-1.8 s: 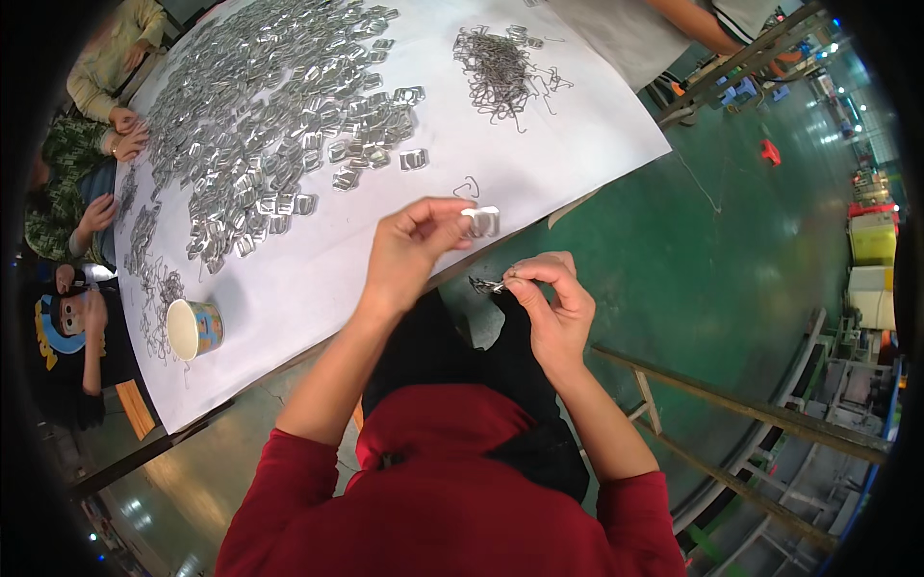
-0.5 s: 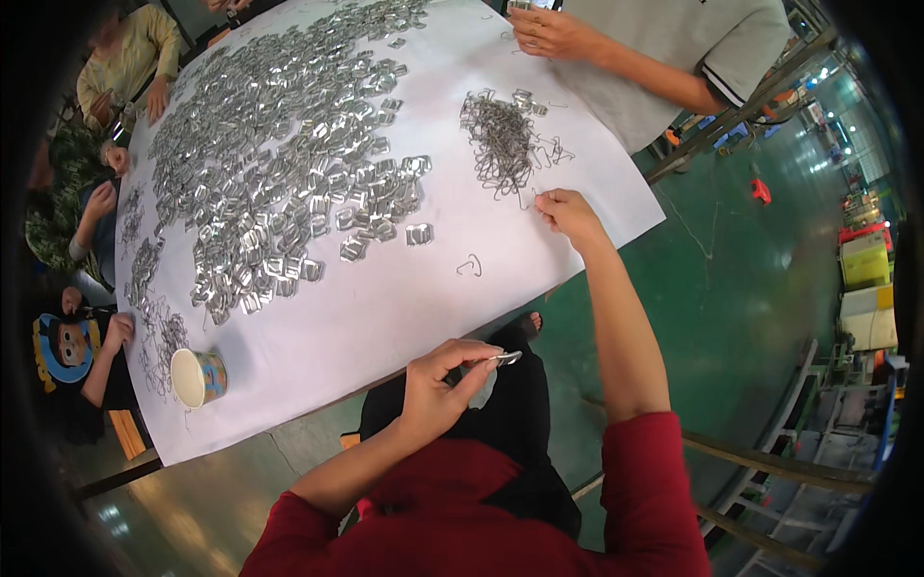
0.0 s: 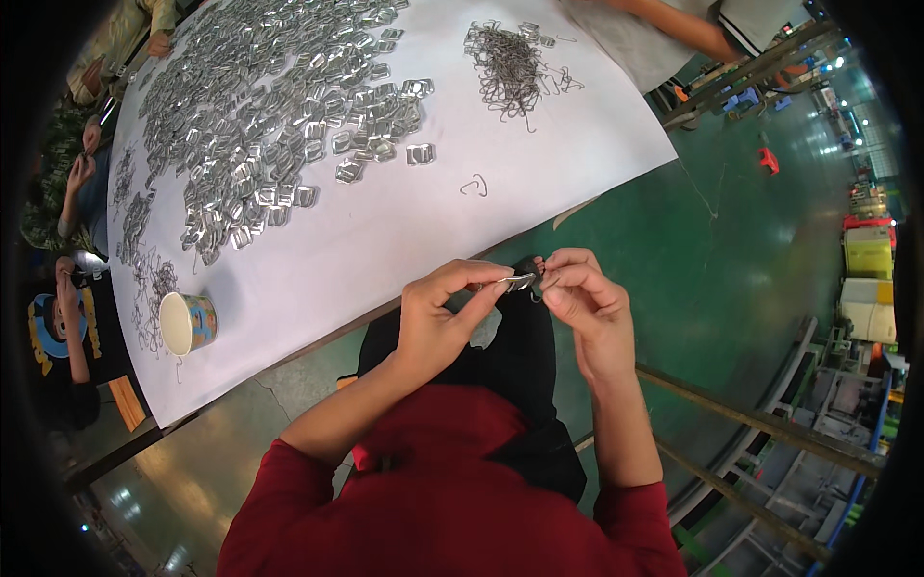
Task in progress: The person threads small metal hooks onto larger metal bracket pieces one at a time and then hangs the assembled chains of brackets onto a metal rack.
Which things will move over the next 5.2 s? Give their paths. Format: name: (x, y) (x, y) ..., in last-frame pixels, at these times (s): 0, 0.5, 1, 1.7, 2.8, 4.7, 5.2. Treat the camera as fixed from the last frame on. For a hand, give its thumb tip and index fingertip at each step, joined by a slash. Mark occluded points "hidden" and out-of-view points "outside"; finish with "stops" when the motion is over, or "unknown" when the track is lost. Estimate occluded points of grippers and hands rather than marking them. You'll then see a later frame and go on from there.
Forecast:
chain of metal brackets and hooks: (517, 283) (505, 290) (493, 288) (520, 270) (502, 267) (502, 300) (501, 284)
silver metal bracket: (420, 154) (420, 154) (456, 190) (526, 265) (522, 280) (524, 301) hidden
silver metal bracket: (349, 170) (349, 170) (349, 170) (349, 170) (349, 170) hidden (522, 248)
left hand: (495, 287)/(501, 272) (482, 252)/(479, 226) (436, 171)/(424, 157) (503, 270)/(507, 260) (502, 292)/(509, 280) (349, 189)/(347, 170) (500, 251)/(505, 240)
right hand: (546, 296)/(547, 287) (532, 297)/(540, 289) (520, 298)/(524, 289) (506, 292)/(511, 277) (576, 136)/(572, 128) (529, 313)/(538, 307) (511, 292)/(520, 285)

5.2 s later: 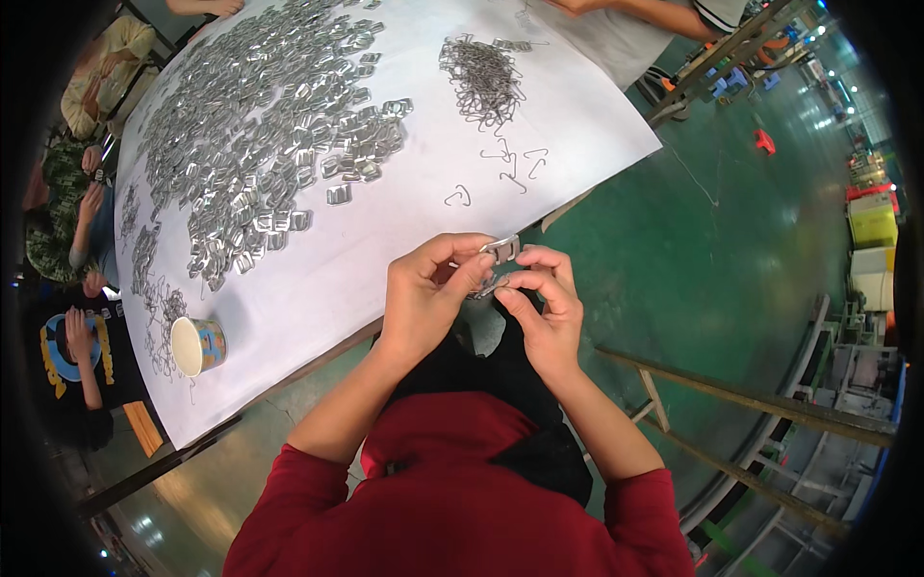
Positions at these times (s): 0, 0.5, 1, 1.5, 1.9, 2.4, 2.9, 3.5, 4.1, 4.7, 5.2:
chain of metal brackets and hooks: (488, 287) (504, 276) (506, 289) (515, 288) (508, 288) (484, 296) (486, 274) (505, 269) (501, 271) (504, 275) (462, 289)
silver metal bracket: (501, 250) (503, 272) (505, 286) (509, 283) (503, 285) (502, 288) hidden hidden hidden hidden hidden
silver metal bracket: (338, 193) (338, 193) (338, 193) (338, 193) (338, 193) (400, 211) (500, 244) (504, 266) (499, 268) (498, 272) (484, 284)
small wire hook: (513, 182) (513, 182) (507, 183) (526, 280) hidden hidden hidden hidden hidden hidden hidden
small wire hook: (536, 153) (536, 153) (536, 153) (536, 153) (536, 153) (536, 153) (536, 153) (536, 153) (531, 236) (504, 267) hidden
left hand: (481, 255)/(487, 245) (486, 283)/(492, 269) (488, 296)/(497, 282) (492, 294)/(499, 277) (490, 296)/(492, 266) (340, 194)/(340, 181) (490, 244)/(492, 232) (493, 273)/(497, 262) (487, 274)/(493, 263) (488, 278)/(492, 264) (433, 244)/(436, 224)
right hand: (498, 294)/(507, 286) (527, 274)/(527, 262) (520, 187)/(526, 183) (527, 295)/(533, 284) (521, 292)/(530, 285) (515, 296)/(526, 291) (493, 281)/(502, 274) (548, 152)/(548, 148) (537, 223)/(533, 221) (510, 272)/(509, 262) (502, 286)/(509, 278)

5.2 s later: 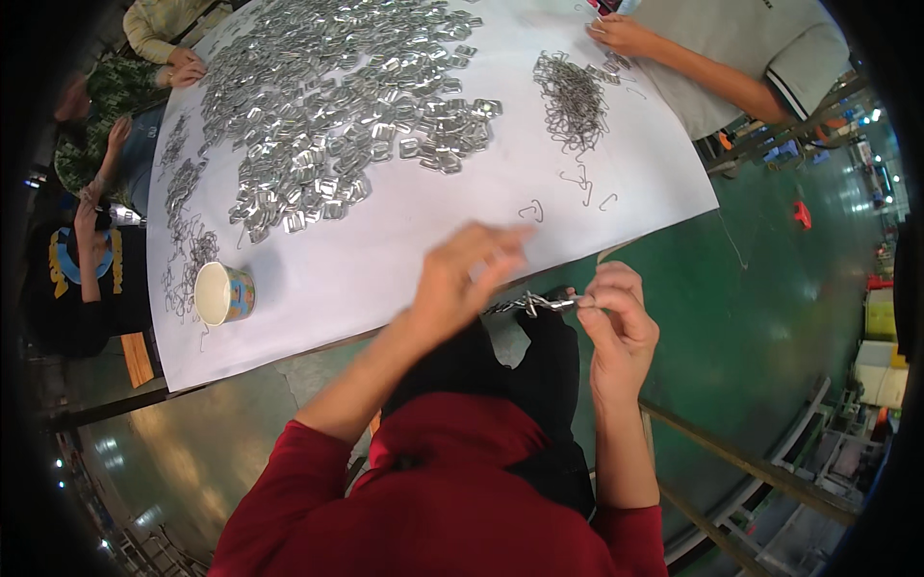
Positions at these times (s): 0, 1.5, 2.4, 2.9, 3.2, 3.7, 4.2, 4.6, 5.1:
chain of metal brackets and hooks: (534, 303) (553, 311) (572, 295) (587, 291) (665, 303) (772, 381) (783, 544) (761, 575) hidden
silver metal bracket: hidden (574, 278) (577, 291) (597, 282) (667, 297) hidden hidden hidden hidden
left hand: (510, 252)/(516, 233) (558, 283)/(555, 270) (553, 300)/(556, 287) (583, 284)/(583, 272) (654, 301)/(658, 289) (760, 379)/(771, 366) (770, 383)/(796, 363) (701, 240)/(715, 221) (692, 189)/(699, 170)
right hand: (571, 308)/(582, 302) (564, 304)/(596, 303) (583, 188)/(591, 190) (649, 265)/(646, 262) (684, 312)/(685, 306) (784, 383)/(787, 378) unknown

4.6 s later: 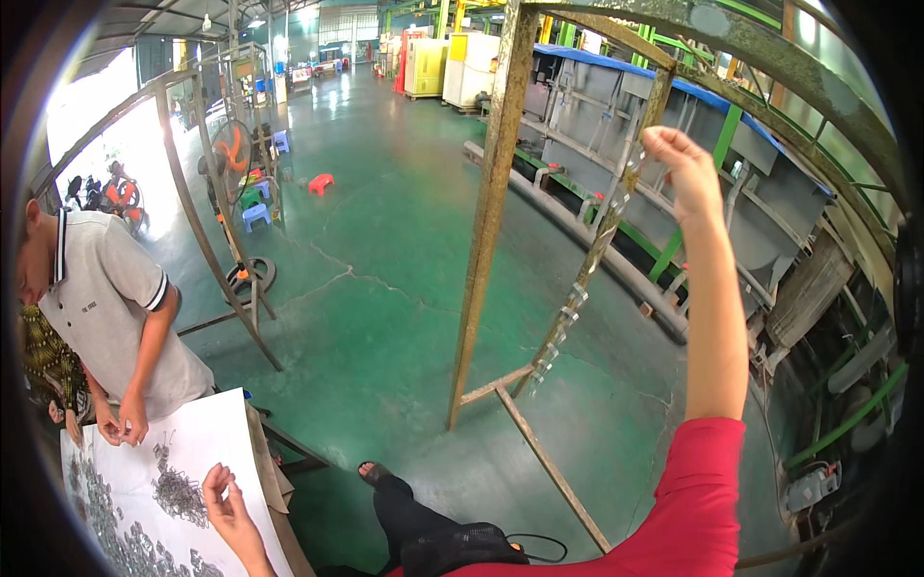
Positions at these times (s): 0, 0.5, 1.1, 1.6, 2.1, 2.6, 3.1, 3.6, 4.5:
chain of metal brackets and hooks: (580, 288) (663, 203) (673, 213) (668, 216) hidden hidden hidden hidden hidden
small wire hook: hidden hidden hidden hidden hidden (228, 530) (232, 535) (224, 480) (233, 541)
left hand: (232, 485)/(220, 466) (209, 472)/(198, 457) (221, 468)/(210, 456) (212, 476)/(203, 461) (238, 552)/(229, 543) outside outside outside outside
right hand: (648, 133)/(646, 132) (710, 81)/(712, 83) (723, 75)/(725, 81) (725, 79)/(731, 80) (619, 172)/(627, 157) (248, 515)/(240, 516) (237, 523)/(240, 522) (234, 475)/(237, 475) (245, 533)/(248, 532)

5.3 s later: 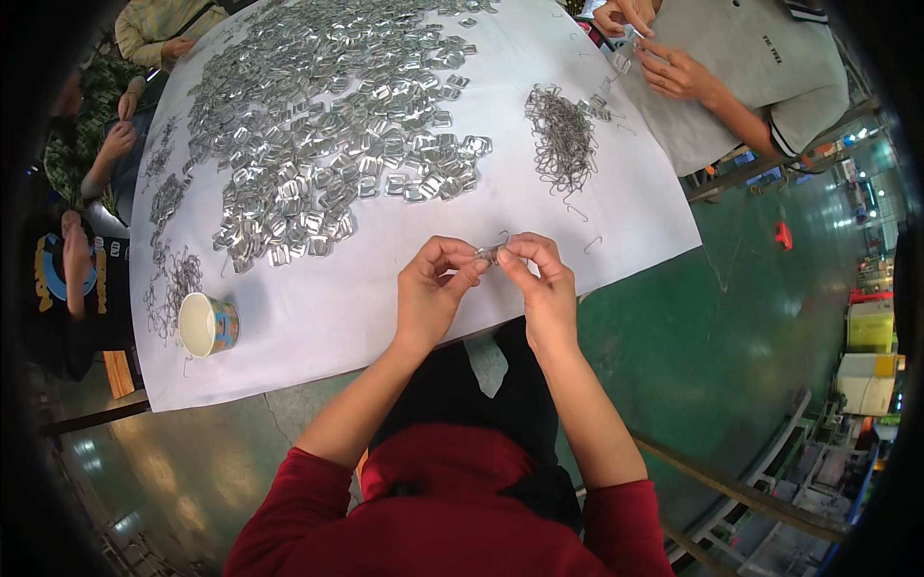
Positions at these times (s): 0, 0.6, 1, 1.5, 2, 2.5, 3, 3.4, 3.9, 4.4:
short chain of metal brackets and hooks: (488, 255) (536, 252) (484, 266) (450, 244) (442, 214) (452, 218) (485, 221) (487, 214) (499, 193) (503, 204)
left hand: (482, 263)/(474, 256) (459, 177)/(456, 157) (436, 198)/(437, 181) (449, 208)/(454, 206) (448, 217)/(444, 199) (449, 227)/(455, 210) (467, 231)/(471, 213) (469, 228)/(472, 219) (469, 217)/(473, 212) (469, 217)/(476, 203)
right hand: (505, 252)/(503, 256) (556, 245)/(554, 241) (499, 255)/(498, 252) (456, 241)/(462, 239) (575, 206)/(578, 202) (517, 219)/(515, 217) (505, 225)/(507, 224) (507, 203)/(508, 197) (527, 184)/(517, 171) (517, 198)/(515, 175)

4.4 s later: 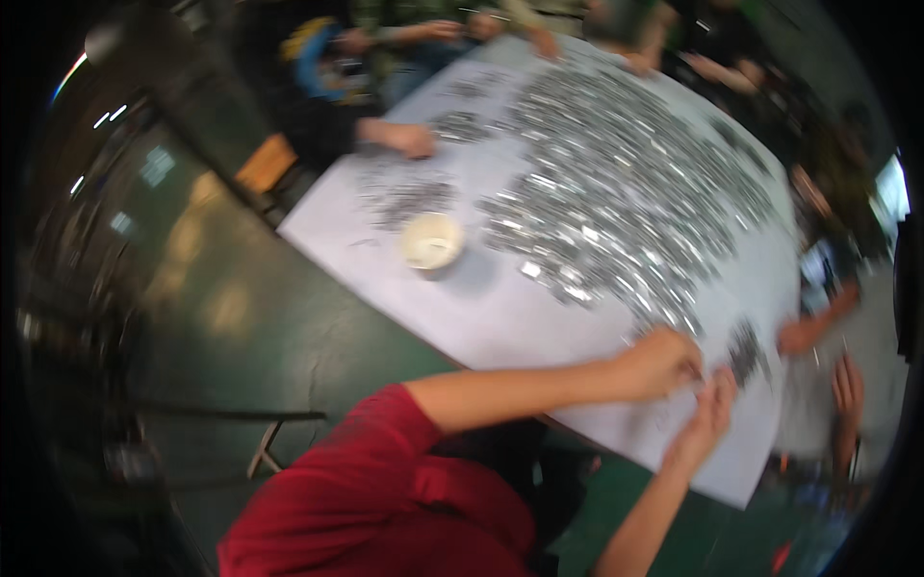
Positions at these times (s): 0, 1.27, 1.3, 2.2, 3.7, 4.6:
short chain of metal brackets and hooks: (702, 384) (672, 482) (667, 485) (654, 484) (653, 485) (639, 485)
silver metal bracket: hidden hidden hidden hidden (654, 354) (689, 482)
small wire hook: (702, 447) (702, 447) (702, 447) (702, 447) (670, 491) hidden
left hand: (685, 376)/(693, 372) (658, 352)/(666, 338) (658, 350)/(665, 337) (651, 481)/(655, 476) (638, 470)/(647, 463) (660, 469)/(667, 463)
right hand: (709, 386)/(715, 371) (683, 490)/(686, 490) (679, 493)/(681, 492) (648, 492)/(655, 488) (665, 493)/(668, 492) (651, 497)/(657, 497)

